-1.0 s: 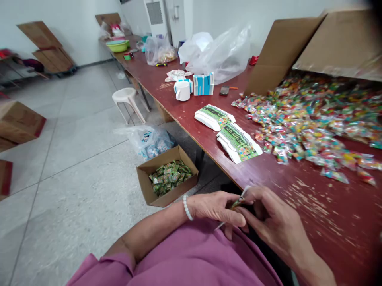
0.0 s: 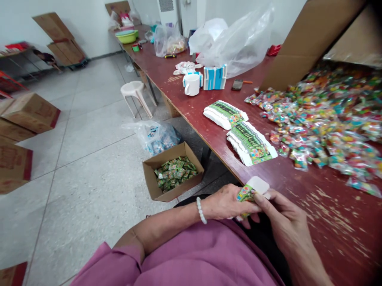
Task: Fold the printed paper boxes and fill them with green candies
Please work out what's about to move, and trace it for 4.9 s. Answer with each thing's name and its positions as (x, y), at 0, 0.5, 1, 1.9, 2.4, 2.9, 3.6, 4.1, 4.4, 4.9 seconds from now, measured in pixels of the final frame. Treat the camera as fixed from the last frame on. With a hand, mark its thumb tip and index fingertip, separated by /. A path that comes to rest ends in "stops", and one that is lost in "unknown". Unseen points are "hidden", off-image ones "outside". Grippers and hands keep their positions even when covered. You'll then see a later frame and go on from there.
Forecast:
green printed paper box: (248, 195) (248, 185) (248, 201) (246, 198) (239, 201) (204, 197) (239, 191) (243, 196) (241, 197) (237, 199)
small clear candy packet: hidden hidden hidden hidden hidden (306, 162) (249, 183) hidden hidden hidden
left hand: (268, 212)/(260, 216) (255, 191)/(243, 165) (258, 191)/(256, 188) (252, 176)/(259, 203) (254, 190)/(254, 190) (210, 202)/(211, 194) (251, 188)/(253, 184) (249, 179)/(257, 177) (254, 184)/(258, 179) (247, 175)/(255, 181)
right hand: (257, 197)/(257, 202) (259, 184)/(263, 172) (263, 189)/(264, 179) (261, 182)/(258, 186) (290, 166)/(287, 167) (303, 165)/(300, 164) (270, 183)/(266, 174) (253, 189)/(254, 178) (261, 190)/(254, 181) (251, 192)/(247, 194)

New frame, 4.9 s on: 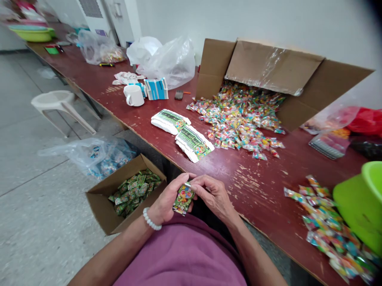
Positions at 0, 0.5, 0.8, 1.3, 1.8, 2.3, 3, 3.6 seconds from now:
green printed paper box: (183, 198) (184, 197) (182, 189) hidden hidden hidden hidden hidden
green printed paper box: (201, 149) (201, 149) (201, 149) (201, 149) (201, 150) (184, 201) (189, 181) (188, 192)
left hand: (188, 174)/(196, 176) (189, 175)/(198, 175) (186, 171)/(193, 169) (151, 174)/(149, 172) (166, 170)/(164, 163) (187, 200)/(204, 202) (194, 189)/(190, 178) (190, 186)/(188, 175)
right hand: (191, 188)/(190, 190) (190, 187)/(189, 189) (179, 207)/(184, 174) (191, 165)/(201, 146) (208, 148)/(214, 149) (191, 177)/(190, 175) (193, 173)/(192, 178) (196, 176)/(195, 180)

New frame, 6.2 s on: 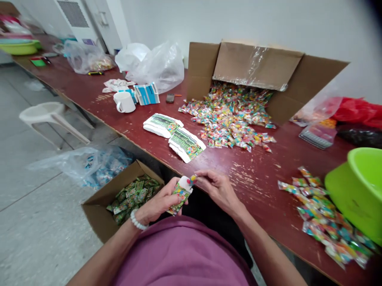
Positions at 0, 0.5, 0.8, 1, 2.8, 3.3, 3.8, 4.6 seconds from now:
green printed paper box: (193, 150) (193, 150) (193, 150) (193, 150) (193, 150) (194, 155) (204, 169) (203, 191)
left hand: (185, 199)/(188, 188) (181, 181)/(191, 179) (185, 185)/(191, 177) (181, 182)/(191, 178) unknown
right hand: (198, 179)/(193, 177) (193, 184)/(191, 173) (185, 189)/(184, 186) (187, 189)/(186, 190) (191, 153)/(201, 146) (206, 148)/(208, 150) (215, 159)/(215, 158) (214, 172)/(210, 169)

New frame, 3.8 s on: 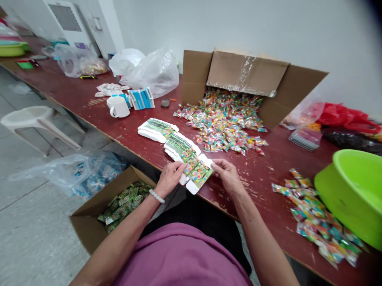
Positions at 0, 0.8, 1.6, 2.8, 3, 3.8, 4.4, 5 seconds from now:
green printed paper box: (201, 175) (200, 199) (201, 197) (197, 188) (196, 189) (188, 210) (188, 204) (181, 211)
left hand: (186, 165)/(186, 174) (202, 211)/(213, 206) (206, 205)/(208, 213) (199, 189)/(191, 171) (197, 189)/(188, 169) (191, 186)/(197, 181) (187, 179)/(201, 198) (185, 196)/(186, 194)
right hand: (211, 165)/(211, 163) (210, 178)/(206, 175) (202, 197)/(201, 191) (203, 180)/(202, 177) (202, 181)/(204, 170) (196, 189)/(193, 190) (192, 186)/(194, 189) (234, 153)/(233, 146)

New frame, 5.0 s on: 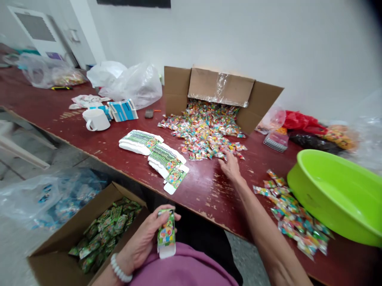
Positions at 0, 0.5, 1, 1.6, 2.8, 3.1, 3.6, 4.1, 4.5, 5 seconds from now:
green printed paper box: (167, 230) (136, 244) (167, 214) (172, 220) (168, 225) (167, 228) (167, 225) (167, 226) (166, 218) (119, 219)
left hand: (170, 213)/(172, 209) (139, 248)/(145, 239) (175, 214)/(176, 200) (173, 202)/(183, 203) (172, 197)/(183, 206) (173, 201)/(179, 206) (171, 198)/(182, 194) (171, 200)/(184, 200) (169, 197)/(176, 193) (123, 206)/(117, 200)
right hand: (218, 161)/(216, 154) (215, 173)/(214, 174) unknown

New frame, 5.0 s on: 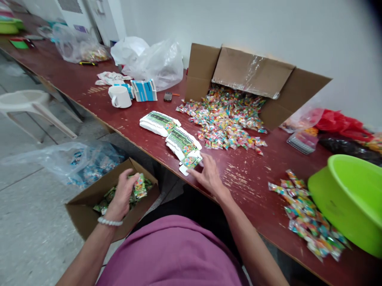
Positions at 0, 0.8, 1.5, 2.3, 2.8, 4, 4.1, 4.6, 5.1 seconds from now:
green printed paper box: (191, 161) (189, 201) (186, 195) (193, 202) (190, 186) (184, 198) (184, 198) stops
left hand: (144, 176)/(138, 170) (195, 203)/(205, 215) (193, 202)/(197, 214) (204, 221)/(205, 211) (199, 193)/(197, 192) (185, 178)/(195, 180) (184, 177)/(195, 180) (185, 181)/(197, 181) (192, 187)/(194, 187)
right hand: (185, 175)/(196, 154) (200, 181)/(204, 175) (190, 194)/(191, 187) (196, 203)/(199, 207) (198, 182)/(195, 188) (193, 185)/(189, 186) (192, 184)/(189, 186) (191, 183)/(194, 187) (201, 165)/(199, 166)

